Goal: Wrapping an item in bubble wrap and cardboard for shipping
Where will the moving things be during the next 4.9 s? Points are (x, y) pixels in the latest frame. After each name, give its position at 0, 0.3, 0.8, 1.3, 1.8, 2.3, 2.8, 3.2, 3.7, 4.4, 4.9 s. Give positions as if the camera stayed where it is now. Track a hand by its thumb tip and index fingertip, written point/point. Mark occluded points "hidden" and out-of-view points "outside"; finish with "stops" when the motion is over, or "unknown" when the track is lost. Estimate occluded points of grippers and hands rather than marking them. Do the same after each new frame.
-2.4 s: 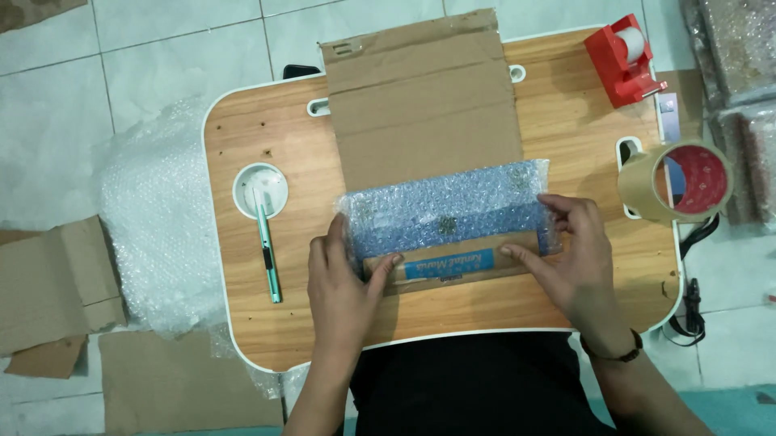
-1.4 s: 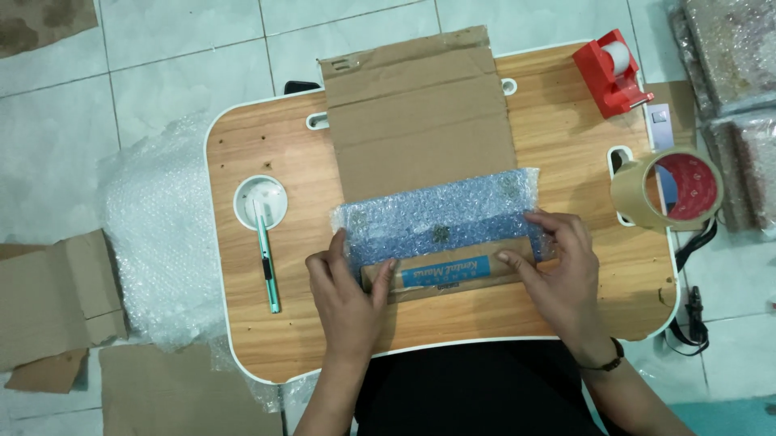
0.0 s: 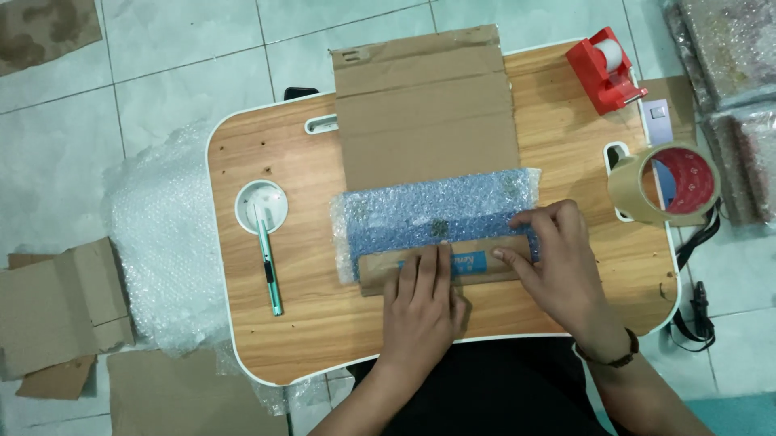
packing tape roll with red core: (664, 184) (664, 184) (664, 184) (664, 184) (664, 184) (659, 187) (544, 308) (522, 331) (502, 352) (501, 365) (495, 370)
left hand: (450, 291)/(445, 246) (461, 280)/(445, 245) (460, 277)/(452, 247) (438, 281)/(434, 255) (426, 296)/(430, 283) (473, 311)/(473, 296) (527, 319)/(522, 271) (480, 304)/(479, 297) (469, 326)/(471, 324) (461, 321)/(461, 319) (449, 317)/(454, 320)
right hand: (498, 250)/(513, 221) (495, 257)/(500, 243) (486, 279)/(483, 241) (501, 283)/(489, 251) (598, 299)/(604, 277) (628, 228)/(712, 134) (552, 362)/(563, 261) (529, 377)/(529, 338) (489, 390)/(495, 319) (489, 409)/(480, 310) (485, 407)/(476, 321)

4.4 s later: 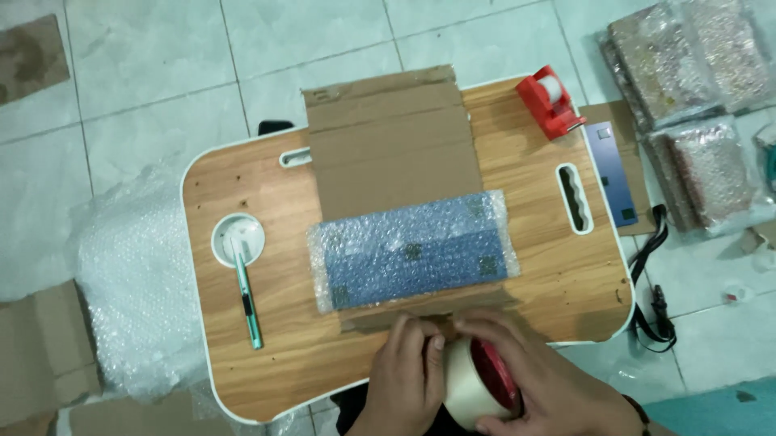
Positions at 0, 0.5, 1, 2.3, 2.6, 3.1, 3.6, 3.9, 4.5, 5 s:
packing tape roll with red core: (480, 381) (476, 388) (472, 391) (468, 398) (468, 396) (468, 395) (466, 399) (470, 399) (499, 386) (506, 394)
green utility knife: (246, 297) (246, 297) (246, 297) (246, 297) (246, 297) (246, 297) (246, 297) (246, 297) (303, 325) (450, 380)
strip of clear tape: hidden hidden hidden (436, 324) (436, 321) (436, 322) (434, 330) (436, 327) (471, 301) (468, 307)
left hand: (440, 342)/(440, 340) (428, 339)/(433, 341) (417, 323)/(424, 327) (421, 286)/(425, 294) (419, 284)/(425, 292) (420, 282)/(425, 289) (411, 282)/(413, 270) (294, 282)/(296, 279) (297, 355)/(296, 334) (470, 394)/(462, 376)
right hand: (472, 426)/(456, 330) (468, 425)/(454, 341) (471, 427)/(443, 355) (452, 411)/(426, 339) (454, 409)/(422, 329) (454, 408)/(421, 323) (456, 416)/(420, 323) (463, 414)/(428, 316) (489, 394)/(446, 293) (483, 402)/(454, 297)

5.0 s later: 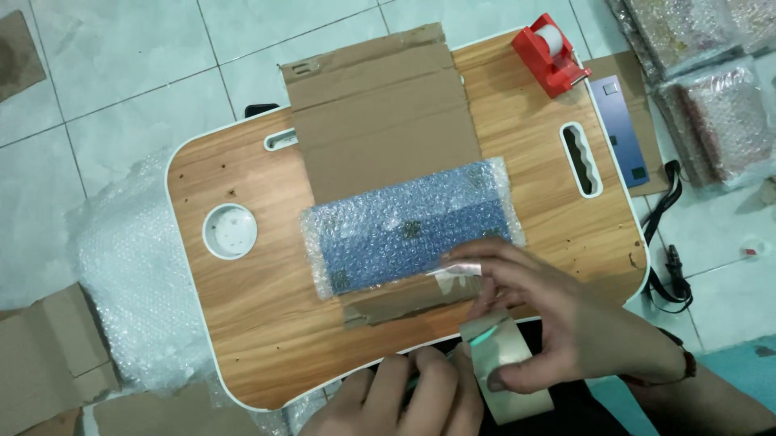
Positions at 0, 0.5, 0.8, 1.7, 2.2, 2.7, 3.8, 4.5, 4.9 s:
packing tape roll with red core: (508, 368) (514, 369) (515, 368) (511, 361) (515, 359) (550, 345) (658, 187) (655, 186) (647, 181)
green utility knife: (446, 358) (458, 354) (458, 350) (457, 344) (456, 343) (413, 319) (237, 273) (232, 284) (232, 284)
strip of clear tape: (464, 280) (464, 279) (464, 280) (467, 275) (473, 271) (512, 248) hidden hidden (569, 152)
left hand: (468, 372)/(460, 353) (472, 352)/(460, 344) (472, 353)/(459, 346) (458, 356)/(444, 348) (456, 367)/(442, 354) (402, 339)/(389, 320) (257, 284)/(224, 259) (489, 245)/(482, 227) (552, 198)/(555, 182)
right hand: (485, 377)/(450, 270) (485, 369)/(442, 275) (485, 368)/(441, 270) (488, 365)/(446, 264) (491, 373)/(453, 266) (529, 356)/(493, 237) (578, 206)/(561, 151) (576, 199)/(566, 149) (574, 197)/(565, 144)

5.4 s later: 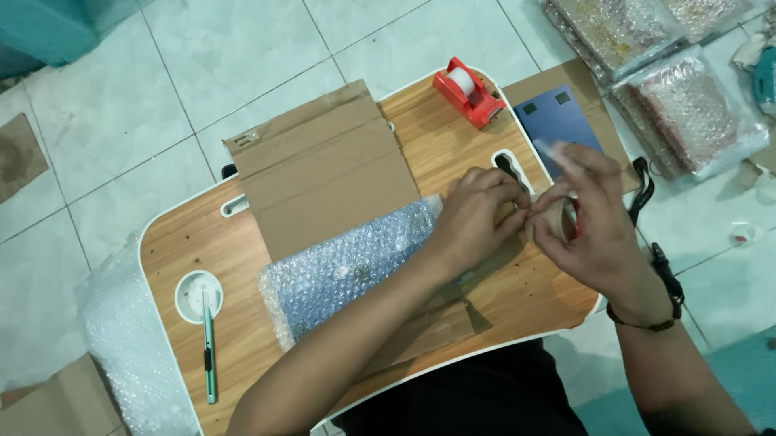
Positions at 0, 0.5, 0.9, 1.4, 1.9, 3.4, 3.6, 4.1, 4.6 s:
packing tape roll with red core: (559, 218) (558, 217) (549, 221) (548, 216) (520, 185) (543, 192) stops
strip of clear tape: (561, 161) (601, 153) (604, 138) (570, 122) (540, 109) (408, 426) (409, 428) (458, 284) (411, 224)
left hand: (528, 216)/(527, 207) (528, 204)/(525, 203) (519, 205)/(536, 186) (524, 189)/(520, 188) (487, 184)/(493, 178) outside/(388, 434) outside/(367, 418) (336, 341)/(319, 324) (333, 333)/(339, 315)
right hand: (539, 215)/(548, 152) (545, 244)/(602, 140) (536, 241)/(589, 134) (527, 223)/(581, 126) (498, 204)/(539, 112) (416, 419)/(418, 407) (429, 411)/(431, 411) (467, 333)/(460, 275) (430, 280)/(416, 223)

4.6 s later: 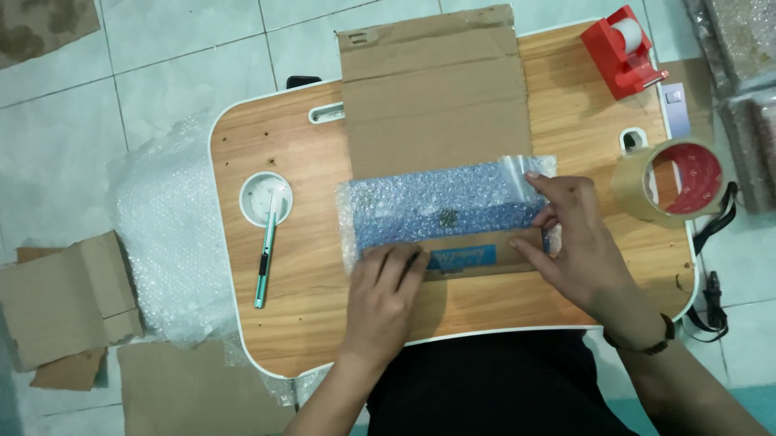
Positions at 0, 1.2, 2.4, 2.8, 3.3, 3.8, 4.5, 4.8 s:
strip of clear tape: (521, 178) (455, 250) (465, 260) (470, 259) (465, 240) (462, 238) stops
left hand: (416, 268)/(424, 251) (438, 271)/(421, 256) (441, 265)/(439, 268) (440, 263)/(438, 269) (443, 242)/(431, 245) (441, 241)/(431, 241) (437, 237)/(424, 227) (436, 237)/(424, 225)
right hand: (520, 241)/(532, 178) (460, 243)/(476, 239) (478, 286)/(474, 250) (498, 264)/(494, 259) (493, 240)/(492, 229) (484, 237)/(489, 226) stops

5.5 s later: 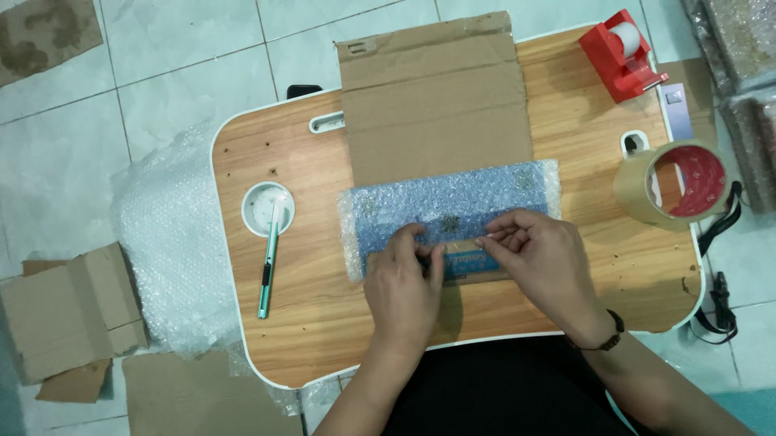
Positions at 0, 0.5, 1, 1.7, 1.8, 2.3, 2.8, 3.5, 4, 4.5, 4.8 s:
left hand: (440, 248)/(421, 229) (453, 252)/(415, 222) (444, 255)/(417, 234) (438, 266)/(429, 263) (437, 268)/(431, 267) (436, 267)/(425, 257) (439, 258)/(412, 190) (437, 255)/(411, 191) (443, 287)/(421, 190) (444, 283)/(420, 188) (446, 281)/(413, 180)
right hand: (484, 243)/(487, 232) (477, 247)/(489, 234) (479, 243)/(493, 215) (489, 260)/(493, 251) (492, 259)/(493, 254) (493, 257)/(494, 252) (484, 246)/(491, 235) (478, 243)/(487, 235) (483, 253)/(490, 244) (484, 246)/(492, 237) (481, 246)/(490, 237)

